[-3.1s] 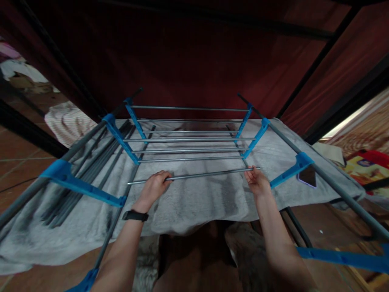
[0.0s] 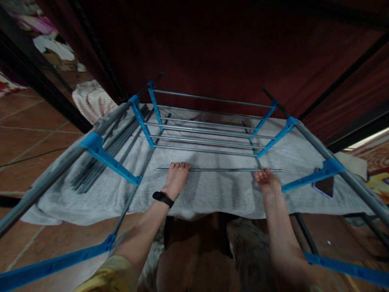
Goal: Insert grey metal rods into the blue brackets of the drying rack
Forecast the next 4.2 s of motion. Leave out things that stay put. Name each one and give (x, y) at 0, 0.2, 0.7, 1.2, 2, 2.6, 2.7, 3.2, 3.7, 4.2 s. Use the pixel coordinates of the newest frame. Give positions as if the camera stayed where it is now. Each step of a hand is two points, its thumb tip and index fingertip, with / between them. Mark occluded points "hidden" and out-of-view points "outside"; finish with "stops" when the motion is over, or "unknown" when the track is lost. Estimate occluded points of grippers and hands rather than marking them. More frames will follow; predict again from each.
left hand: (183, 171)/(187, 171) (179, 170)/(183, 170) (168, 166)/(166, 163) (166, 160)/(165, 155) (165, 159)/(164, 155) (164, 158)/(164, 156) (165, 158)/(163, 156) (168, 159)/(167, 157) (171, 159)/(168, 156) (174, 163)/(175, 160)
right hand: (265, 170)/(266, 169) (266, 171)/(267, 170) (265, 170)/(266, 169) (266, 170)/(266, 169) (262, 168)/(263, 166) stops

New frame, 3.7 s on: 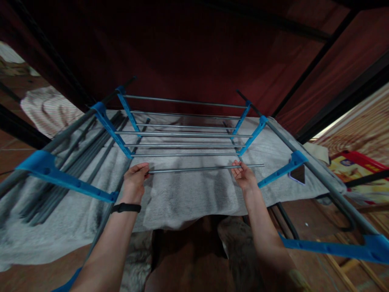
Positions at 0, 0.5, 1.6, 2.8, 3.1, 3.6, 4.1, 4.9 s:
grey metal rod: (199, 169) (201, 169) (199, 170) (186, 170) (186, 171) (186, 171) stops
left hand: (151, 168)/(148, 166) (154, 172)/(156, 169) (167, 175)/(169, 174) (168, 175)/(171, 173) (168, 175)/(171, 173) (169, 175)/(171, 174) (170, 176)/(173, 174) (174, 176)/(176, 175)
right hand: (240, 164)/(241, 163) (242, 164)/(243, 163) (239, 164)/(239, 163) (240, 165)/(240, 164) (246, 167)/(246, 165) (248, 166)/(249, 164) (247, 166)/(246, 164) (240, 165)/(239, 163)

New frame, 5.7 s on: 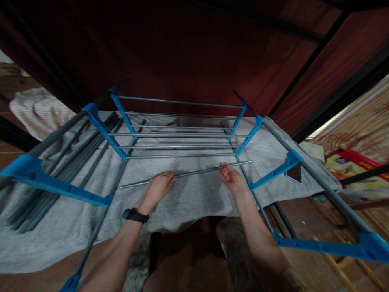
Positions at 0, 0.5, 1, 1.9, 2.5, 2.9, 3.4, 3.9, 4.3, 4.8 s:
grey metal rod: (188, 174) (199, 172) (200, 171) (209, 168) (211, 168) (212, 169) (212, 169) (212, 169) (211, 169) (207, 170)
left hand: (174, 179)/(176, 178) (171, 180)/(173, 177) (174, 178)/(175, 179) (166, 177)/(166, 176) (168, 178)/(170, 177) (172, 179)/(172, 179) (173, 179)/(173, 179) (173, 178)/(174, 179) (174, 179)/(174, 178) (180, 180)/(182, 175)
right hand: (226, 166)/(226, 164) (233, 164)/(234, 163) (227, 165)/(228, 163) (229, 164)/(230, 164) (225, 165)/(226, 164) (218, 168)/(219, 166) (216, 169)/(217, 167) (216, 169)/(217, 167) (215, 168)/(217, 167) (212, 169)/(213, 168)

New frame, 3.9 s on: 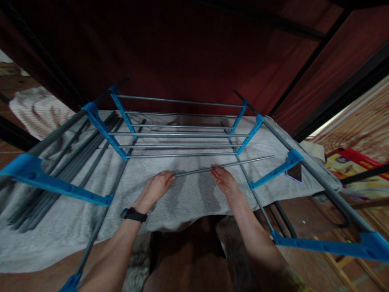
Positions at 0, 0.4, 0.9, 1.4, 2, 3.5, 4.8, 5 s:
grey metal rod: (212, 168) (211, 169) (208, 169) (206, 169) (202, 170) (186, 170) (187, 165) (184, 164)
left hand: (174, 177)/(174, 179) (174, 178)/(174, 178) (180, 179)/(183, 175) (175, 177)/(177, 175) (177, 179)/(178, 176) (168, 175)/(169, 173) (136, 160)/(97, 151) (135, 159)/(97, 154)
right hand: (216, 168)/(218, 167) (215, 168)/(217, 167) (212, 168)/(214, 167) (217, 168)/(219, 166) (215, 168)/(215, 168) (233, 166)/(233, 164) (233, 170)/(232, 167) (232, 169)/(232, 167)

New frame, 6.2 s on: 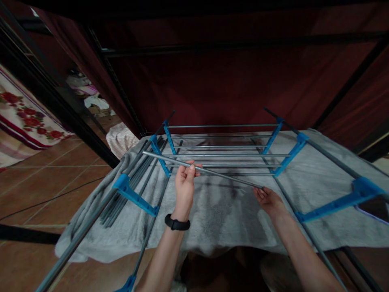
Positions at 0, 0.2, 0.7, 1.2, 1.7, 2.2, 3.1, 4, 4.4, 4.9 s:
grey metal rod: (204, 170) (200, 167) (195, 168) (188, 162) (186, 162) (179, 159) (181, 155) (180, 154) stops
left hand: (194, 168)/(192, 164) (188, 162)/(186, 158) (199, 167)/(195, 163) (208, 171)/(204, 166) (212, 173)/(208, 170) (207, 171)/(204, 168) (214, 174)/(209, 171) (219, 179)/(212, 174) stops
right hand: (261, 191)/(264, 188) (261, 191)/(264, 189) (259, 198)/(260, 195) (251, 199)/(251, 197) (249, 197)/(249, 197) (245, 196)/(241, 195) (243, 200)/(238, 196) stops

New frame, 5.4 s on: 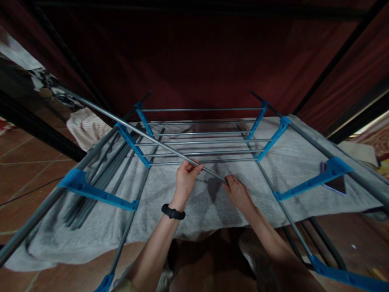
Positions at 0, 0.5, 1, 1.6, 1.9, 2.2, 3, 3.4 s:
grey metal rod: (157, 142) (161, 149) (173, 157) (185, 160) (193, 162) (195, 163) (203, 166) (205, 166)
left hand: (204, 166)/(199, 163) (204, 166)/(197, 162) (198, 161)/(194, 160) (194, 158)/(192, 159) (174, 155)/(180, 157) (174, 156)/(182, 159) (142, 161)/(151, 159) (142, 162)/(147, 160)
right hand: (225, 184)/(226, 182) (234, 183)/(229, 179) (245, 180)/(241, 176) (254, 178)/(249, 172) (256, 177)/(251, 172) (253, 176)/(250, 171) stops

